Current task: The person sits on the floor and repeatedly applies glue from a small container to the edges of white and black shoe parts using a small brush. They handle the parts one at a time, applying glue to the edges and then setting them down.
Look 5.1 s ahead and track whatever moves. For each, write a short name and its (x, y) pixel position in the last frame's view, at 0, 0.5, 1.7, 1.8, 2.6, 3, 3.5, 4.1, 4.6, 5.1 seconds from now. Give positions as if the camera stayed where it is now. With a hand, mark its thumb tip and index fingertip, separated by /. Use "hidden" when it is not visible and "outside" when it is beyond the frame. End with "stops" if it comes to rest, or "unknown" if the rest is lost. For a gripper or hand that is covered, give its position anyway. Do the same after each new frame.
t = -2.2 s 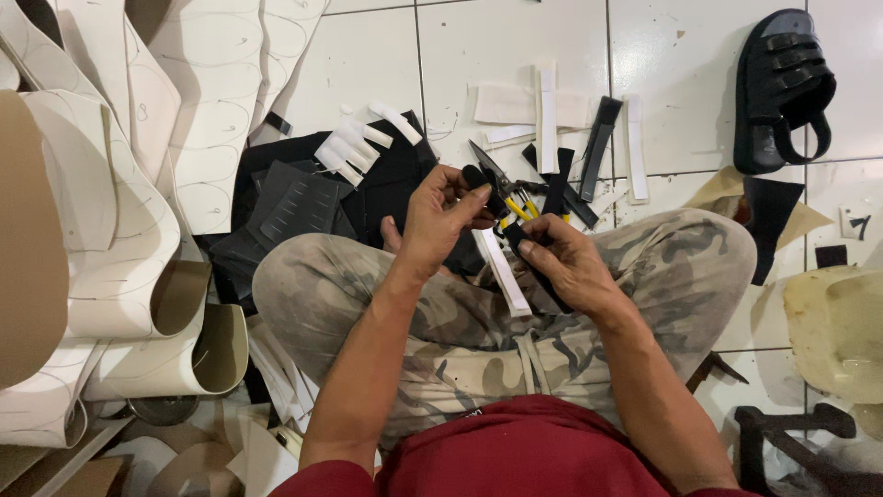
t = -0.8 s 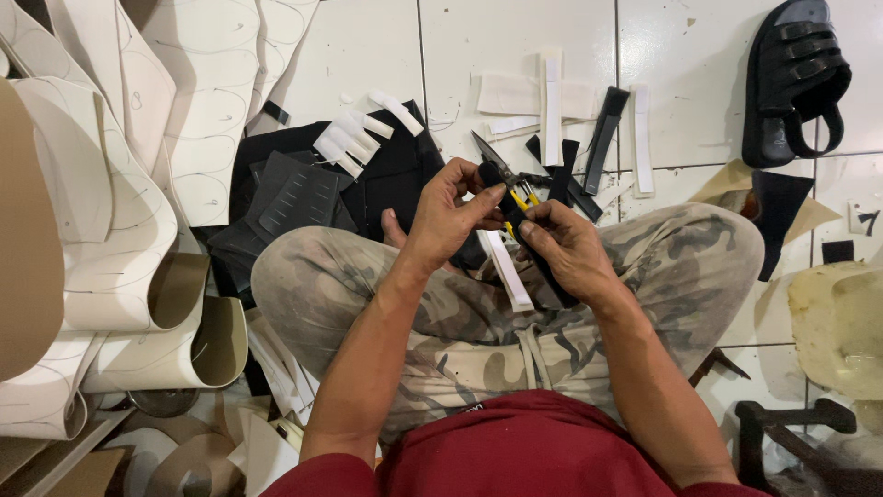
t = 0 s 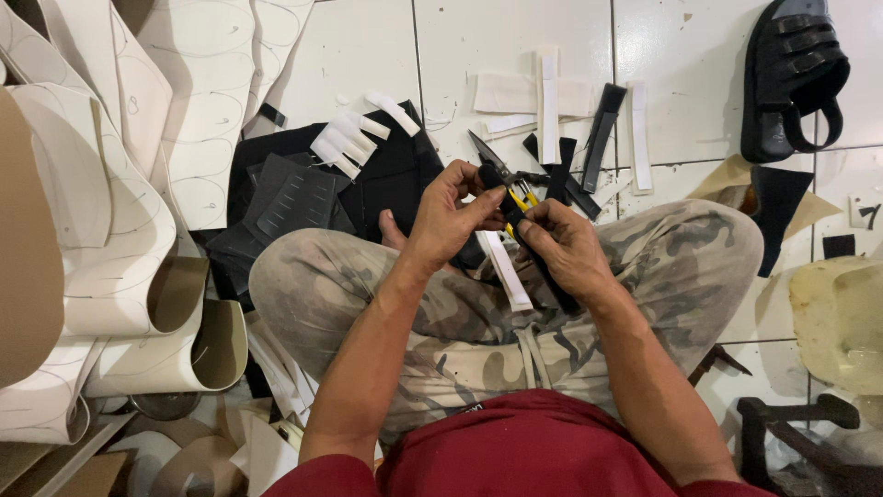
left hand: (503, 190)/(493, 185) (522, 214)/(502, 188) (510, 197)/(500, 180) (519, 205)/(506, 177) (522, 215)/(512, 189) (507, 182)/(509, 191) (511, 191)/(510, 204) (512, 196)/(510, 210) (517, 196)/(512, 214) (503, 173)/(504, 192)
right hand: (521, 227)/(519, 227) (522, 228)/(517, 228) (524, 220)/(519, 207) (524, 220)/(519, 207) (512, 225)/(510, 222) (514, 225)/(513, 225) (511, 212)/(509, 212) (518, 211)/(517, 217) (524, 207)/(522, 222) (516, 224)/(511, 224)

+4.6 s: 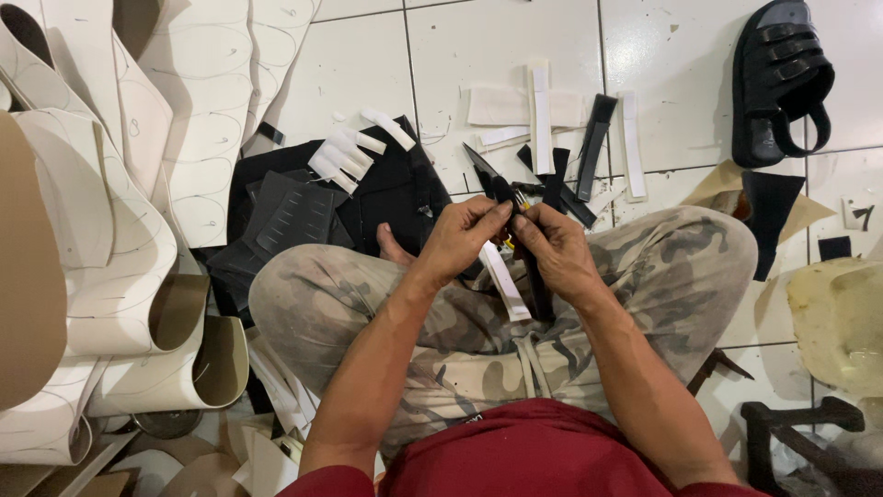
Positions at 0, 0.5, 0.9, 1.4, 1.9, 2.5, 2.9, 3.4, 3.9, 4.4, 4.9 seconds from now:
black strap with rounded tip: (521, 242) (513, 234) (514, 232) stops
left hand: (510, 206)/(506, 224) (495, 185)/(497, 203) (489, 175)/(503, 194) (488, 183)/(497, 196) (493, 186)/(495, 198) (495, 188)/(495, 194) (494, 191)/(496, 191) (494, 195)/(493, 196) (495, 197)/(493, 197) (499, 196)/(497, 194) (508, 207)/(496, 196)
right hand: (518, 217)/(516, 231) (510, 234)/(505, 234) (511, 233)/(508, 228) (517, 227)/(513, 221) (523, 222)/(512, 221) (516, 225)/(525, 185) (516, 226)/(518, 200) stops

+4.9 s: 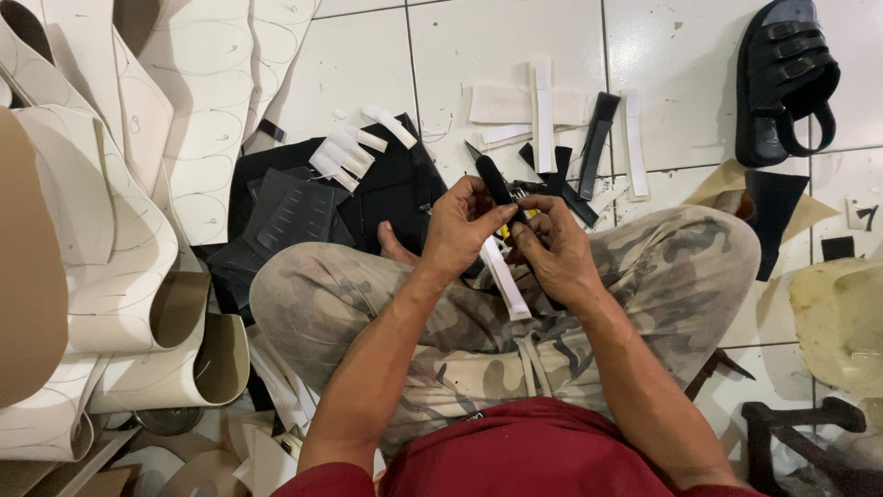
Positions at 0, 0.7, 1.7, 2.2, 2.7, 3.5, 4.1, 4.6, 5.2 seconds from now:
black strap with rounded tip: (520, 228) (523, 220) (517, 229) (484, 191) (503, 194) (513, 185) (682, 94) (704, 77) (701, 93)
left hand: (510, 207)/(498, 196) (497, 185)/(497, 179) (516, 206)/(504, 212) (472, 174)/(466, 183) (486, 181)/(475, 171) (513, 192)/(486, 158) (513, 191)/(496, 166) (522, 192)/(516, 180) (478, 169)/(473, 162)
right hand: (516, 229)/(519, 203) (524, 222)/(518, 208) (507, 234)/(504, 228) (523, 238)/(520, 233) (557, 220)/(556, 224) (545, 225)/(542, 209) (718, 123)/(735, 104) (702, 121)/(709, 100) (657, 134)/(656, 132)

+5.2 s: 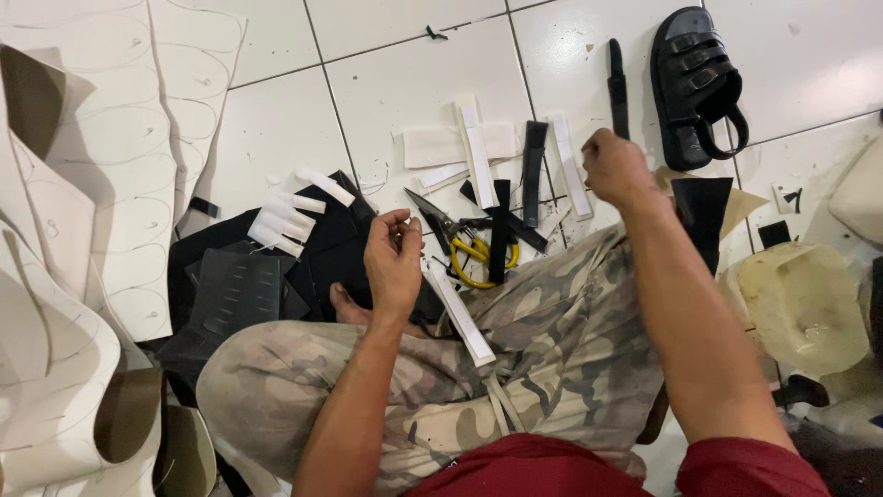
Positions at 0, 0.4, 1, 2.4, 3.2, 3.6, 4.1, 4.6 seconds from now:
black strap with square ends: (533, 173) (536, 173) (483, 281) (574, 247) (562, 235) (554, 241) (550, 246) (543, 245)
left hand: (413, 224)/(407, 216) (378, 220)/(373, 212) (437, 237)/(438, 226) (388, 249)/(367, 241) (393, 261)/(384, 247) (411, 241)/(402, 240) (425, 235)/(413, 240) (429, 230)/(427, 238)
right hand: (584, 156)/(584, 153) (528, 179)/(552, 166) (477, 283)/(474, 273) (589, 213)/(590, 207) (579, 207)/(578, 198) (567, 211)/(566, 203) (555, 216)/(553, 209) (547, 214)/(545, 207)

